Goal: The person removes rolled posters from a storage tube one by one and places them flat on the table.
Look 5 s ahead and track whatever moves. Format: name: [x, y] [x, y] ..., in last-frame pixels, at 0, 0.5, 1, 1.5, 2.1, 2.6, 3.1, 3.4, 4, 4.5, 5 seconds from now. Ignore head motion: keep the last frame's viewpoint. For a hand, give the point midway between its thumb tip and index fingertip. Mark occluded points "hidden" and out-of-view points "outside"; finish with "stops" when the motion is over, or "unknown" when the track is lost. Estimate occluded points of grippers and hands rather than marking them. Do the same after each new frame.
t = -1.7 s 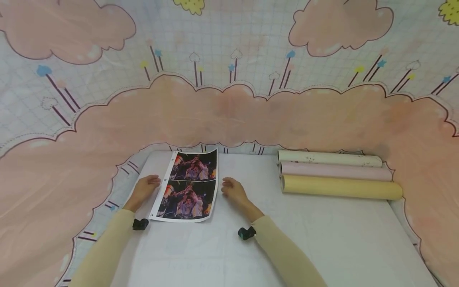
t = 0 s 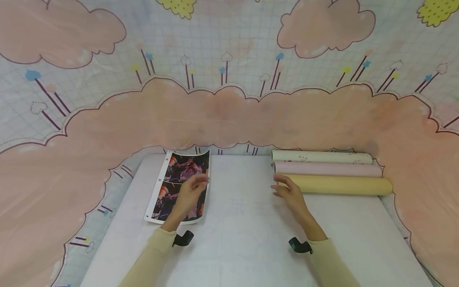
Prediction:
pink storage tube: [328, 170] [328, 170] [328, 170] [328, 170] [328, 170] [328, 169] [328, 169] [329, 168] [331, 167] [333, 166] [339, 160]
left hand: [202, 180] [228, 174] [244, 168] [257, 166] [268, 170] [271, 170] [273, 170] [276, 166] [281, 161] [282, 160] [281, 156]
right hand: [270, 181] [291, 176] [300, 172] [302, 170] [296, 167] [295, 170] [295, 171] [296, 169] [301, 166] [306, 165] [313, 160]

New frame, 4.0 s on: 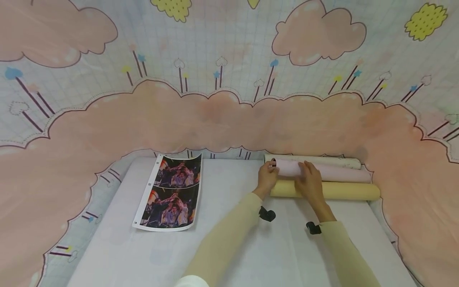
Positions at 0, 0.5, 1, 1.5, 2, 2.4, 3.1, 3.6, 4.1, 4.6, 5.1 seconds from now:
pink storage tube: [323, 172] [325, 171] [330, 165] [331, 173] [329, 180] [323, 192] [315, 203] [308, 210] [302, 214] [298, 216] [298, 216]
left hand: [273, 166] [275, 165] [274, 161] [267, 165] [261, 175] [255, 184] [242, 198] [238, 201] [234, 205] [228, 206] [229, 208]
right hand: [293, 171] [298, 170] [305, 165] [303, 170] [296, 178] [290, 188] [280, 200] [274, 205] [269, 210] [266, 212] [267, 213]

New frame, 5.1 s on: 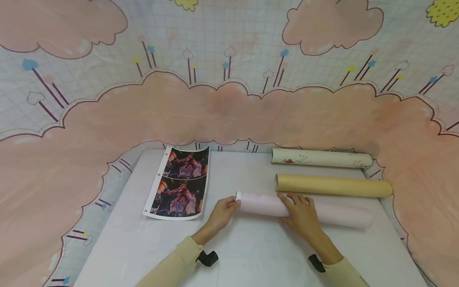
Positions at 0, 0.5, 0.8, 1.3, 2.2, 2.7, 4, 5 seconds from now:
pink storage tube: [306, 210] [304, 210] [305, 210] [307, 209] [309, 210] [311, 209] [315, 208] [325, 208]
poster with purple team photos: [239, 199] [237, 199] [235, 198] [233, 197] [234, 197] [230, 196] [227, 194] [219, 188]
left hand: [236, 200] [233, 199] [229, 197] [223, 196] [221, 195] [211, 193] [199, 190] [175, 182]
right hand: [273, 206] [273, 206] [274, 205] [276, 205] [279, 206] [281, 205] [285, 204] [296, 203]

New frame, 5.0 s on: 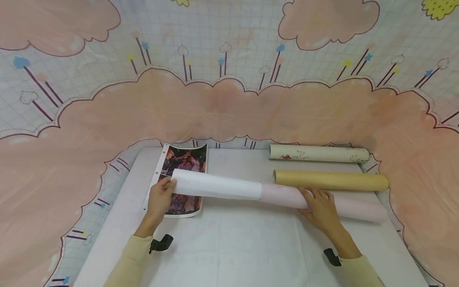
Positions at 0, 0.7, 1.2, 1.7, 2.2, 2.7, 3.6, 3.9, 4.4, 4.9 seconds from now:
pink storage tube: [323, 203] [331, 205] [337, 203] [336, 196] [334, 189] [331, 183] [331, 179] stops
poster with purple team photos: [217, 186] [205, 181] [206, 181] [206, 180] [206, 182] [208, 182] [212, 182] [222, 183] [234, 188] [237, 185]
yellow storage tube: [331, 179] [331, 179] [331, 179] [331, 179] [328, 172] [326, 166] stops
left hand: [173, 180] [153, 180] [154, 180] [155, 180] [155, 182] [158, 181] [161, 180] [171, 178] [183, 178] [192, 175]
right hand: [294, 199] [301, 200] [307, 199] [308, 195] [306, 188] [306, 180] [303, 177] [297, 174] [275, 180] [256, 190]

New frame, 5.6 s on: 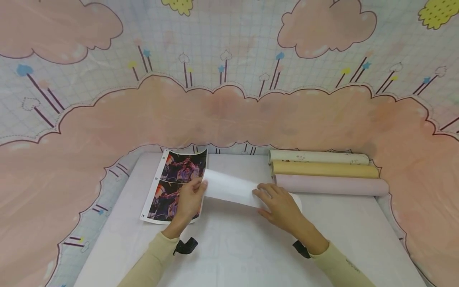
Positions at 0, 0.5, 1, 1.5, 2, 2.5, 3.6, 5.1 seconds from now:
poster with purple team photos: [250, 193] [253, 193] [252, 202] [250, 206] [248, 204] [249, 200] [245, 199] [244, 199]
left hand: [203, 180] [203, 182] [204, 182] [205, 177] [205, 179] [219, 195] [213, 193] [208, 191]
right hand: [251, 201] [254, 197] [264, 190] [264, 193] [265, 193] [267, 193] [269, 191] [271, 189]

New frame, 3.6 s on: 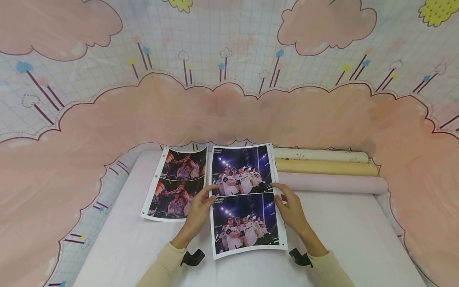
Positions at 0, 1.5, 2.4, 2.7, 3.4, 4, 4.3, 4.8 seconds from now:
poster with purple team photos: [245, 197] [244, 197] [244, 197] [243, 196] [242, 192] [239, 188] [238, 183] [238, 181]
left hand: [212, 191] [208, 189] [209, 188] [208, 187] [207, 183] [206, 177] stops
right hand: [268, 189] [270, 187] [271, 185] [269, 185] [268, 183] [264, 179] [263, 176] [260, 176]

